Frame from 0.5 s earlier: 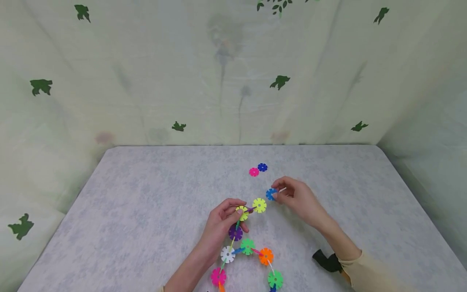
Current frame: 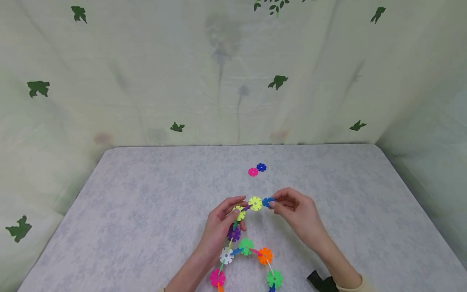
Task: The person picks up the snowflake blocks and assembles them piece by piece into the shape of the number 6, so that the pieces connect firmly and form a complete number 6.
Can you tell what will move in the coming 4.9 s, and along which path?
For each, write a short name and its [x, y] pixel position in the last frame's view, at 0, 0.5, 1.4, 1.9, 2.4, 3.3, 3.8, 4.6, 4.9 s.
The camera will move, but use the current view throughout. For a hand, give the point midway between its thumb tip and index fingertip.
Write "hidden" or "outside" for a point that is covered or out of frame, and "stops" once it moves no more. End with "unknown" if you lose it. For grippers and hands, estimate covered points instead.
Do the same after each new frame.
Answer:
light blue snowflake block: [268, 202] [264, 203] [258, 205] [251, 203] [251, 204] [249, 207] [249, 209] stops
dark blue snowflake block: [261, 167] [261, 167] [261, 167] [261, 167] [261, 168] [271, 193] [262, 207] [257, 209] [255, 210]
right hand: [265, 201] [260, 206] [255, 207] [258, 182] [255, 168] [263, 191] [255, 204] [250, 209] [249, 209]

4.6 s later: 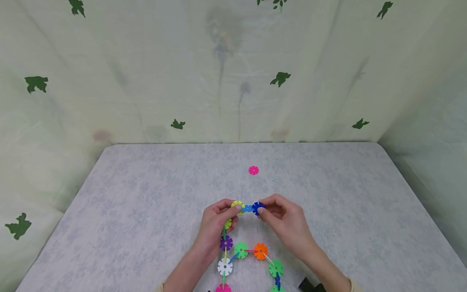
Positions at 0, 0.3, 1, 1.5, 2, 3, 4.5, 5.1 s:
pink snowflake block: [253, 170] [253, 170] [253, 170] [258, 175] [269, 194] [267, 208] [262, 208] [263, 203]
right hand: [251, 208] [250, 208] [250, 168] [251, 173] [262, 192] [263, 209] [254, 258] [255, 256]

